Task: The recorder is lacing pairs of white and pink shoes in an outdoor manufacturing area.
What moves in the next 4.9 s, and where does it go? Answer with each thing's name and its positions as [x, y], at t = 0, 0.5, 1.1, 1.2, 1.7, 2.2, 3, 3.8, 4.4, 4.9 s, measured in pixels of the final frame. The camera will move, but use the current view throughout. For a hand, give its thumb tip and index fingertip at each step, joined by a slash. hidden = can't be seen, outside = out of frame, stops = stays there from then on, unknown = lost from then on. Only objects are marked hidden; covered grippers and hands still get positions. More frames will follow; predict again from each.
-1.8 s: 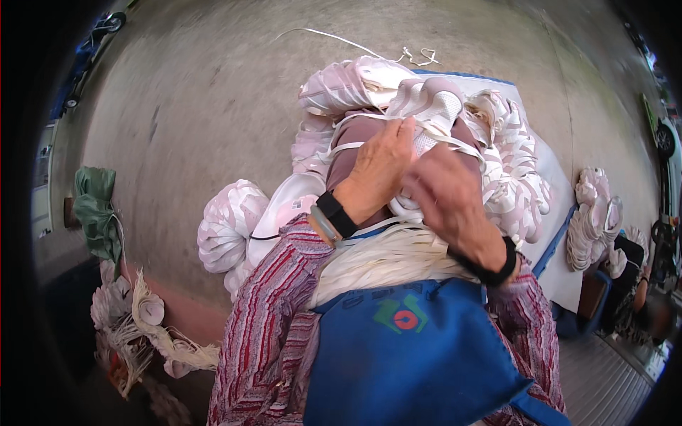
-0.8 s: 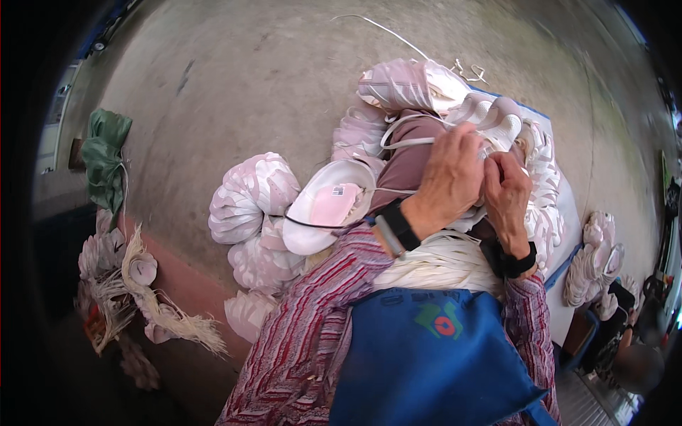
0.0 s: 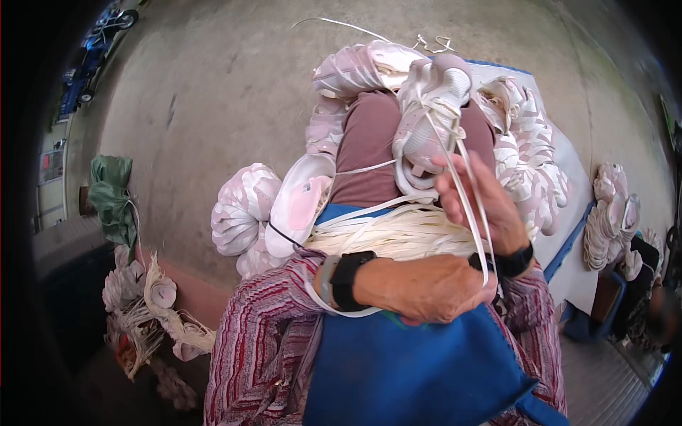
white flat shoelace: [456, 160] [442, 136] [415, 132] [419, 136] [421, 133] [416, 133] [419, 135] [419, 124] [418, 129] [406, 127]
left hand: [480, 294]/[474, 301] [408, 106]/[402, 102] [425, 134]/[434, 155] [416, 157]/[423, 174] [415, 151]/[422, 171] [399, 145]/[404, 163] [404, 176]/[396, 182] [421, 104]/[408, 101] [397, 140]/[388, 139] [367, 139]/[361, 153]
right hand: [463, 157]/[436, 164] [436, 245]/[425, 258] [377, 269]/[383, 258] [413, 245]/[408, 227] [447, 136]/[454, 127] [447, 115]/[452, 111] [443, 125]/[447, 120] [448, 125]/[450, 120] [453, 132]/[453, 123] [450, 135]/[452, 130]

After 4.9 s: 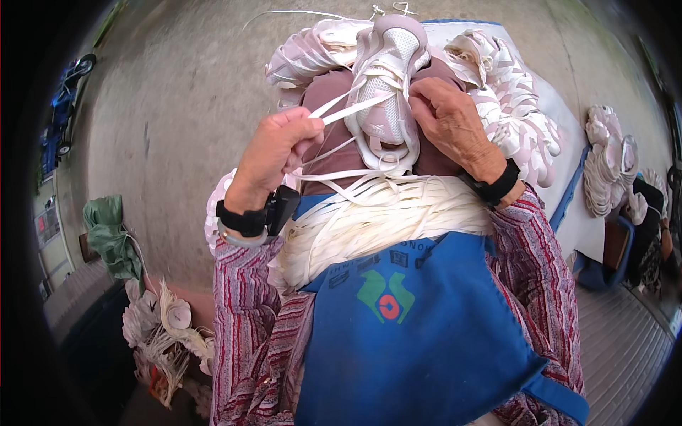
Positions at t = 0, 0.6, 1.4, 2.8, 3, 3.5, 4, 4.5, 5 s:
white flat shoelace: [362, 103] [364, 103] [395, 113] [378, 89] [380, 85] stops
left hand: [323, 125]/[319, 140] [324, 126]/[335, 138] [405, 186]/[405, 189] [320, 86]/[322, 105] [209, 93]/[214, 108] [113, 167]/[118, 154] [295, 94]/[298, 78] [330, 120]/[336, 112] [327, 109]/[336, 116]
right hand: [414, 101]/[416, 95] [412, 93]/[411, 86] [403, 128]/[393, 129] [422, 125]/[415, 141] [455, 125]/[450, 141] [465, 134]/[471, 145] [436, 133]/[431, 126] [432, 179]/[435, 175] [481, 133]/[480, 130]

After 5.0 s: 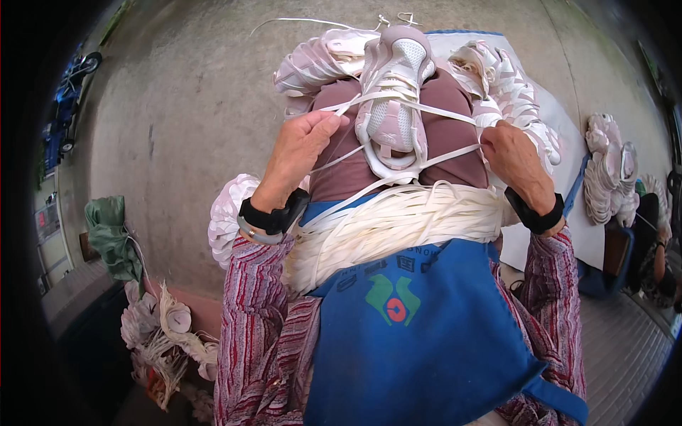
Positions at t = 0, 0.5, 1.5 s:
left hand: [337, 118]/[345, 125] [345, 108]/[343, 106] [356, 96]/[353, 97]
right hand: [485, 143]/[484, 139] [439, 150]/[440, 149] [426, 114]/[429, 113]

